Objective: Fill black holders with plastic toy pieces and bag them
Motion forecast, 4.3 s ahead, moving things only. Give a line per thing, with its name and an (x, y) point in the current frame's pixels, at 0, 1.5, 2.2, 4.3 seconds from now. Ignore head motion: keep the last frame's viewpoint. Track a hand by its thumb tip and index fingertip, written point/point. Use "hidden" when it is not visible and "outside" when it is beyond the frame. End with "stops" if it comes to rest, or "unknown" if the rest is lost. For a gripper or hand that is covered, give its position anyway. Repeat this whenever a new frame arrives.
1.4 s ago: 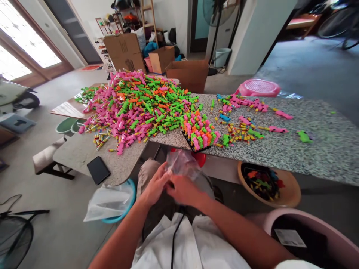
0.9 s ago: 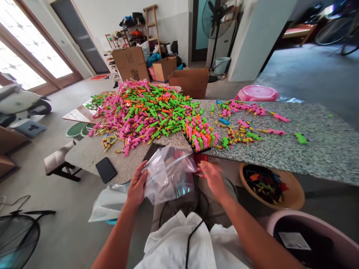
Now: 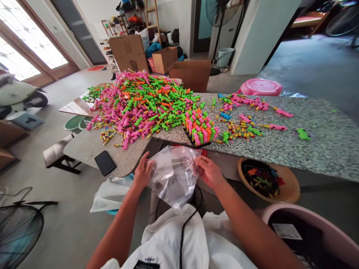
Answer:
clear plastic bag: (174, 175) (175, 169) (167, 156) (224, 152)
black holder filled with colorful toys: (200, 129) (200, 129) (200, 129) (223, 190)
left hand: (154, 161)/(149, 153) (149, 176)/(150, 179) (140, 157)/(141, 160) (196, 158)/(200, 159)
right hand: (195, 159)/(198, 166) (191, 167)/(195, 172) (202, 149)/(202, 150) (222, 207)/(212, 202)

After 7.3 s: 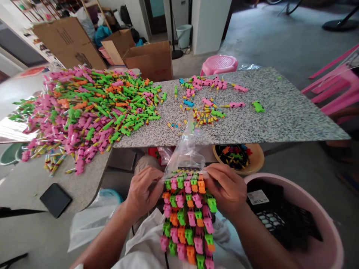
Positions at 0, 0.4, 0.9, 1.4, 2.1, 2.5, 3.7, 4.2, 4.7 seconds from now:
clear plastic bag: (186, 152) (193, 153) (200, 157) (210, 164) (213, 161) (194, 157) (181, 155) (182, 161) (179, 162)
black holder filled with colorful toys: (188, 217) (190, 216) (194, 219) (199, 220) (198, 223) (194, 211) (187, 209) (184, 201) (173, 209)
left hand: (161, 181)/(164, 180) (165, 187)/(169, 184) (168, 195)/(175, 194) (172, 206)/(175, 209) (167, 223)/(172, 229) (167, 204)/(171, 204) unknown
right hand: (206, 175)/(204, 171) (216, 186)/(213, 185) (228, 208)/(225, 207) (235, 229)/(237, 234) (232, 250)/(233, 256) (220, 203)/(217, 198) (211, 186)/(207, 182) (203, 199)/(202, 199) (199, 183)/(195, 181)

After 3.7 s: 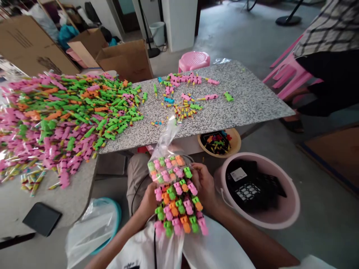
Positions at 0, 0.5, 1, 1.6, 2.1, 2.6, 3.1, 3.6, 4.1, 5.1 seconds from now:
clear plastic bag: (165, 149) (167, 155) (163, 155) (162, 153) (165, 151) (169, 154) (178, 155) (170, 161) (165, 168) (155, 177)
black holder filled with colorful toys: (176, 196) (173, 189) (162, 197) (162, 193) (164, 190) (165, 192) (168, 191) (162, 191) (163, 200) (157, 207)
right hand: (194, 171)/(191, 169) (189, 184)/(188, 184) (183, 170)/(179, 169) (182, 174)/(177, 174) (184, 172)/(178, 161) (188, 176)/(185, 173) (191, 187)/(189, 186) (186, 192)/(180, 191) (188, 202)/(179, 203) (181, 213)/(173, 213)

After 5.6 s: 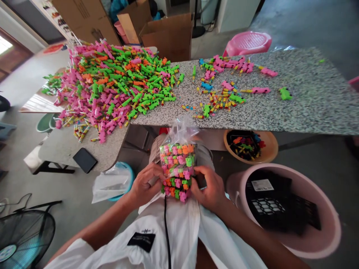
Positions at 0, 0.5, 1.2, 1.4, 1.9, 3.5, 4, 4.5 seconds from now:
clear plastic bag: (179, 146) (181, 142) (184, 140) (186, 142) (180, 150) (174, 144) (166, 146) (170, 160)
black holder filled with colorful toys: (177, 172) (178, 165) (180, 162) (181, 165) (176, 174) (177, 162) (176, 161) (181, 185)
left hand: (160, 179)/(164, 181) (162, 168)/(165, 169) (179, 154)/(180, 154) (177, 164)/(182, 161) (164, 195)/(172, 192) (159, 166)/(161, 168) (154, 161)/(157, 163) (153, 169)/(155, 175)
right hand: (193, 179)/(194, 170) (196, 168)/(192, 156) (199, 157)/(198, 157) (197, 167)/(196, 166) (191, 192)/(190, 194) (190, 156)/(191, 159) unknown

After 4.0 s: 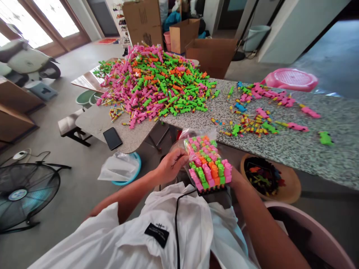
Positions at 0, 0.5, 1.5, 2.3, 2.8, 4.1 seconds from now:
clear plastic bag: (201, 148) (200, 161) (191, 151) (183, 151) (185, 150) (191, 152)
black holder filled with colorful toys: (208, 164) (206, 187) (191, 182) (188, 181) (184, 182) (189, 183)
left hand: (188, 157)/(186, 160) (192, 163)/(188, 169) (168, 167)/(170, 163) (166, 160)/(168, 162) (165, 157)/(166, 155) (170, 155)/(174, 155)

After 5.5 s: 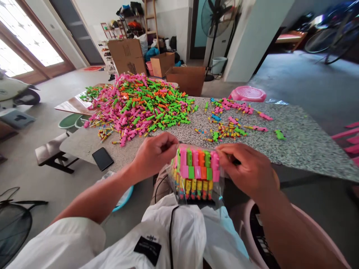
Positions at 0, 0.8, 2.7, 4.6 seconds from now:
clear plastic bag: (197, 173) (213, 148) (188, 145) (184, 141)
black holder filled with colorful toys: (196, 175) (213, 152) (189, 142) (188, 134)
left hand: (177, 146)/(176, 148) (198, 121)/(196, 125) (182, 159)/(179, 156) unknown
right hand: (221, 153)/(217, 155) (250, 120)/(244, 122) (195, 157)/(203, 148) (186, 153)/(182, 154)

